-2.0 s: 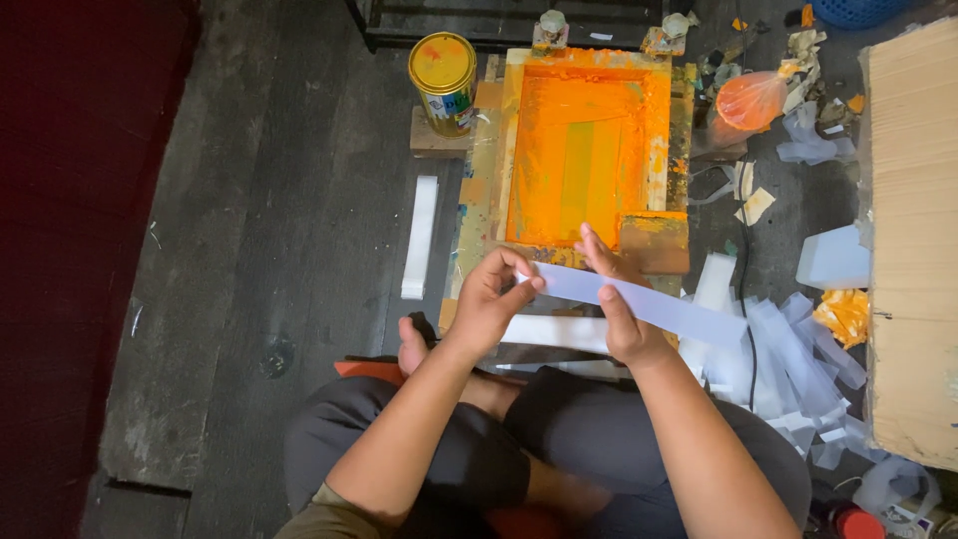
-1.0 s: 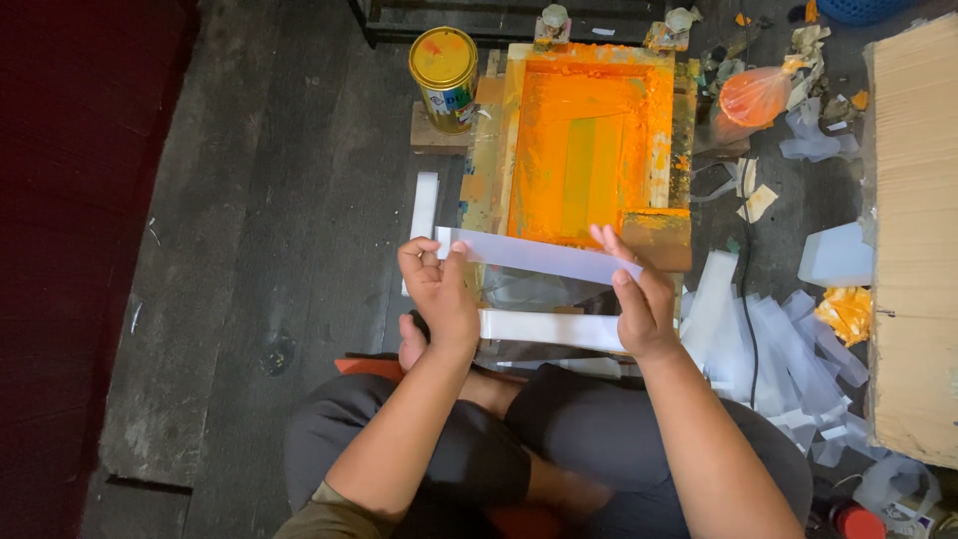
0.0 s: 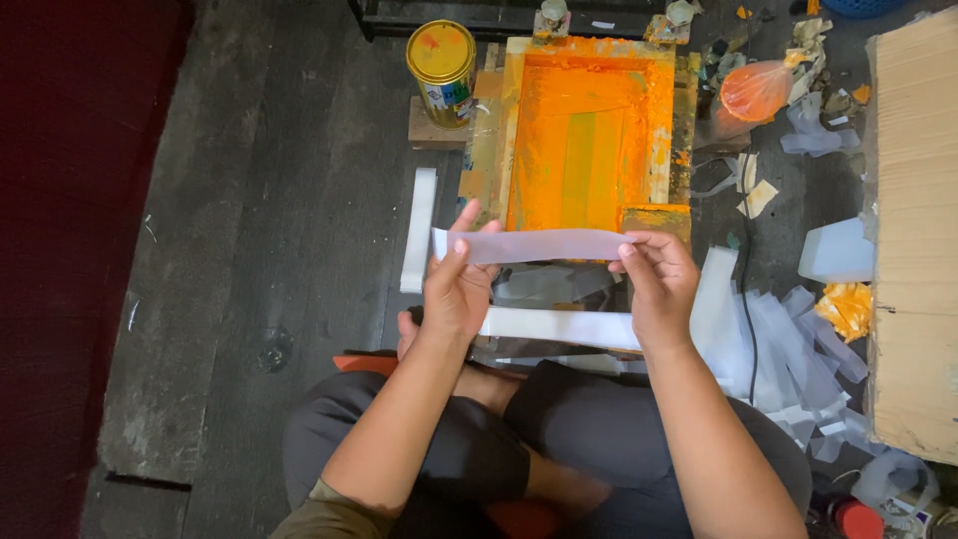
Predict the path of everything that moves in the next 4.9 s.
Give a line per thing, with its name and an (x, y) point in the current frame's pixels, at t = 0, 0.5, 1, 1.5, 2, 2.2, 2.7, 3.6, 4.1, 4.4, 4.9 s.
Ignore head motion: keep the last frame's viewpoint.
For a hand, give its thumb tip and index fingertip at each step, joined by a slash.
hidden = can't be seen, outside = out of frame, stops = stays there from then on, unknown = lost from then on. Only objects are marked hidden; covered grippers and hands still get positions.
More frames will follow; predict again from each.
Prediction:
translucent white strip: (531, 246) (503, 265) (481, 296) (488, 301) (511, 294) (532, 285) (568, 264) (584, 234) stops
left hand: (460, 242)/(469, 206) (524, 264)/(530, 226) (569, 289)/(576, 264) (568, 285)/(575, 280) (552, 282)/(561, 280) (550, 283)/(561, 282) (553, 278)/(561, 279) (500, 237)/(502, 238) (498, 238)/(496, 232) (493, 238)/(491, 234) (487, 239)/(490, 240)
right hand: (626, 246)/(629, 237) (595, 264)/(600, 255) (559, 297)/(564, 279) (563, 300)/(566, 277) (596, 274)/(600, 252) (608, 265)/(613, 244) (650, 246)/(656, 229) (669, 239)/(677, 226) (668, 238)/(676, 227) (667, 236)/(672, 230) (670, 228)/(674, 235)

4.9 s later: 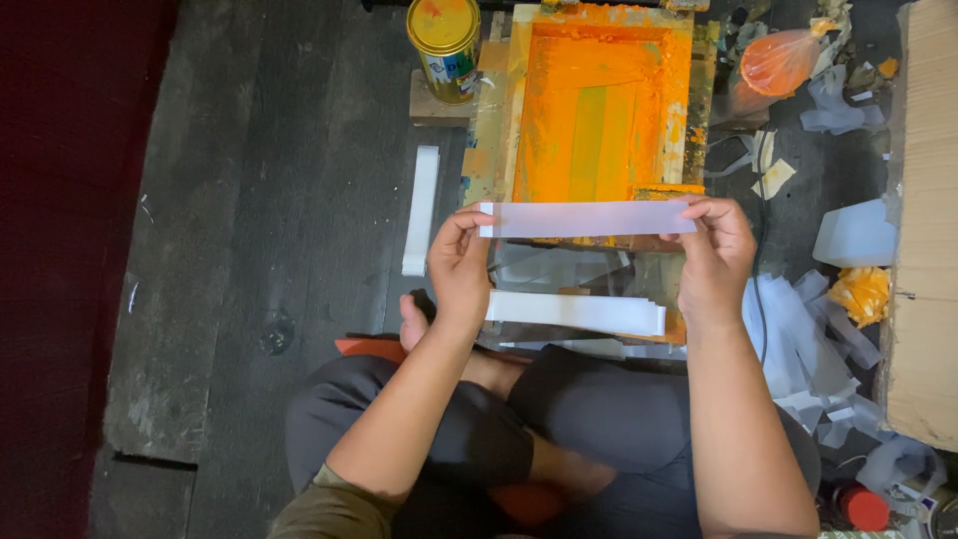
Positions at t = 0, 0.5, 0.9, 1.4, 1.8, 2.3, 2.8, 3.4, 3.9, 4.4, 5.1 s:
translucent white strip: (588, 219) (587, 213) (594, 216) (599, 217) (606, 222) (642, 262) (691, 293) (597, 235) (558, 209) (561, 232) (541, 260)
left hand: (490, 222)/(493, 223) (484, 238)/(495, 208) (489, 226)/(488, 199) (500, 223)/(492, 203) (503, 226)/(495, 205) (542, 247)/(537, 223) (572, 277)/(577, 255) (499, 220)/(493, 209) (496, 220)/(481, 201) (487, 231)/(471, 182) (518, 257)/(501, 237)
right hand: (682, 210)/(686, 218) (693, 231)/(681, 213) (679, 225)/(690, 214) (680, 223)/(697, 212) (680, 230)/(688, 180) (620, 261)/(608, 199) (597, 269)/(581, 215) (661, 245)/(641, 192) (643, 227)/(638, 200) (624, 241)/(635, 219) (594, 282)/(593, 252)

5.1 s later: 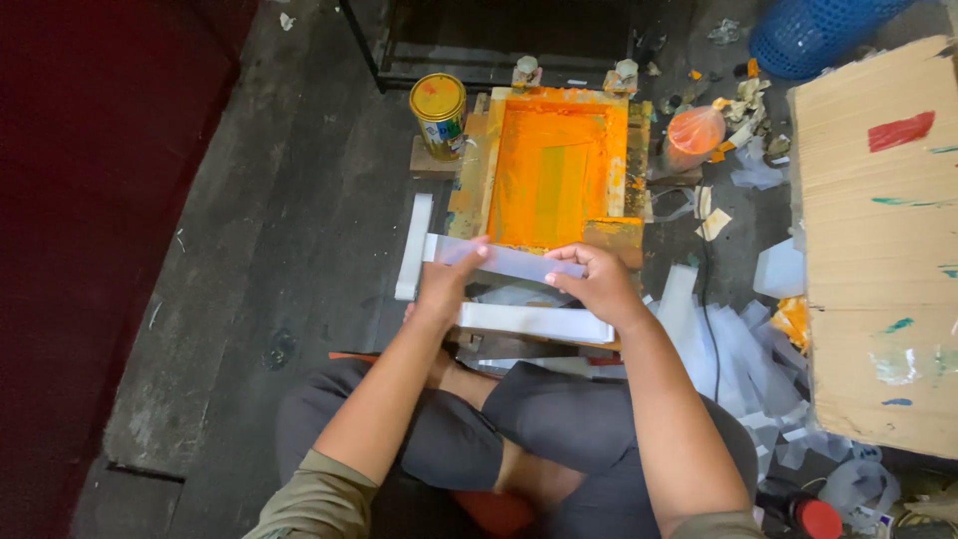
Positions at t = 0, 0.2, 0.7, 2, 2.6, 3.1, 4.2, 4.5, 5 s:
translucent white strip: (506, 260) (524, 264) (551, 282) (522, 348) (517, 337) (525, 306) (553, 232) (548, 241) (542, 236)
wooden screen-printing frame with orange ink: (555, 175) (555, 175) (555, 175) (555, 175) (552, 176) (562, 152) (557, 130) stops
wooden squeegee: (615, 240) (615, 240) (615, 240) (615, 240) (624, 235) (632, 196) (645, 164) stops
left hand: (487, 255)/(475, 243) (478, 246)/(470, 232) (498, 276)/(488, 255) (520, 374)/(519, 341) (514, 362)/(514, 331) (524, 328)/(521, 303) (534, 263)/(540, 237) (526, 273)/(524, 250) (546, 295)/(536, 276)
right hand: (549, 278)/(548, 255) (571, 279)/(565, 264) (601, 284)/(602, 286) (558, 277)/(551, 225) (562, 268)/(557, 234) (575, 231)/(579, 201) (579, 192)/(588, 175) stops

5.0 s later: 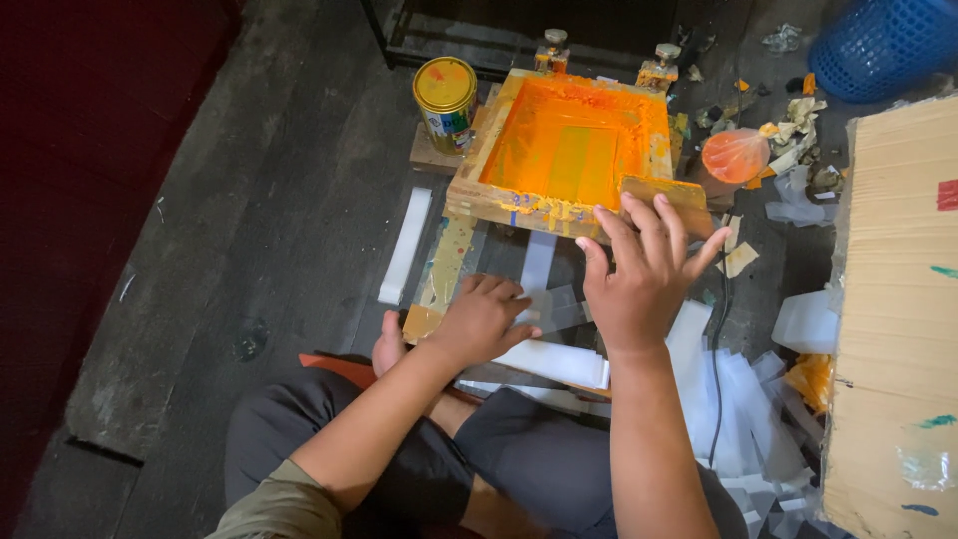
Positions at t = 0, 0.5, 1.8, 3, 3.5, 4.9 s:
wooden screen-printing frame with orange ink: (572, 148) (569, 149) (570, 154) (566, 165) (569, 174) (566, 190)
wooden squeegee: (668, 204) (665, 204) (661, 209) (649, 225) (625, 249) (604, 274)
left hand: (535, 330)/(527, 304) (542, 336)/(536, 301) (540, 336)/(536, 292) (529, 295)/(524, 251) (531, 295)/(527, 248) (509, 200)/(482, 163)
right hand: (583, 231)/(596, 212) (582, 232)/(596, 214) (579, 237)/(600, 213) (578, 258)/(607, 220) (569, 274)/(601, 228) (590, 301)/(585, 250)

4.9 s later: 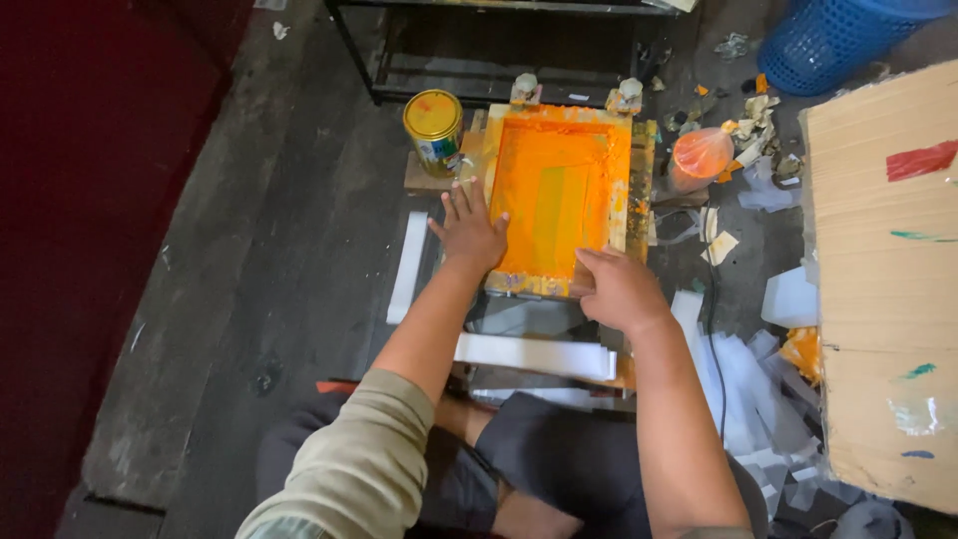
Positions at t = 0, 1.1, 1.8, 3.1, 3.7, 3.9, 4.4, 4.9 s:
wooden squeegee: (599, 273) (558, 266) (557, 215) (558, 212) (548, 270) (553, 246) (561, 210) (551, 261)
left hand: (503, 213)/(474, 182) (506, 239)/(477, 203) (517, 203)/(486, 170) (521, 209)/(492, 174) (501, 275)/(481, 236) (503, 277)/(481, 238) (516, 210)/(491, 176) (503, 273)/(481, 234)
right hand: (588, 298)/(578, 252) (546, 282)/(528, 270) (547, 235)/(535, 197) (550, 230)/(539, 192) (543, 286)/(528, 274) (547, 260)/(534, 245) (561, 229)/(542, 193) (551, 270)/(534, 247)

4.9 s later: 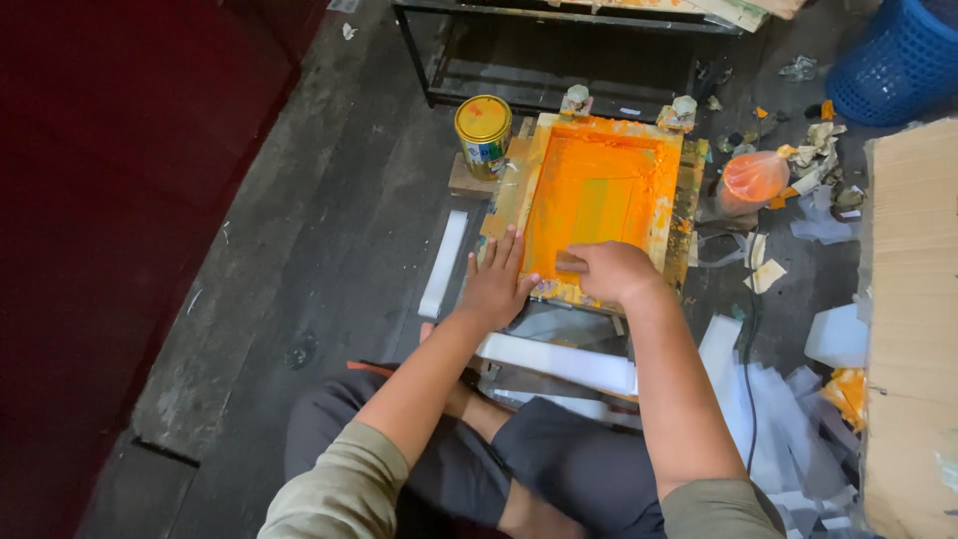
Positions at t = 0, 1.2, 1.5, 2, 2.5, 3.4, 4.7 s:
wooden squeegee: (587, 265) (585, 274) (591, 245) (602, 222) (584, 266) (585, 249) (594, 280)
left hand: (538, 272)/(520, 234) (534, 279)/(518, 242) (547, 282)/(521, 243) (559, 230)/(537, 193) (539, 290)/(521, 248) (550, 259)/(529, 220) (531, 295)/(517, 258)
right hand: (586, 274)/(571, 250) (582, 289)/(564, 260) (584, 254)/(570, 245) (595, 239)/(584, 205) (574, 275)/(575, 270) (574, 258)/(568, 237) (580, 291)/(575, 272)

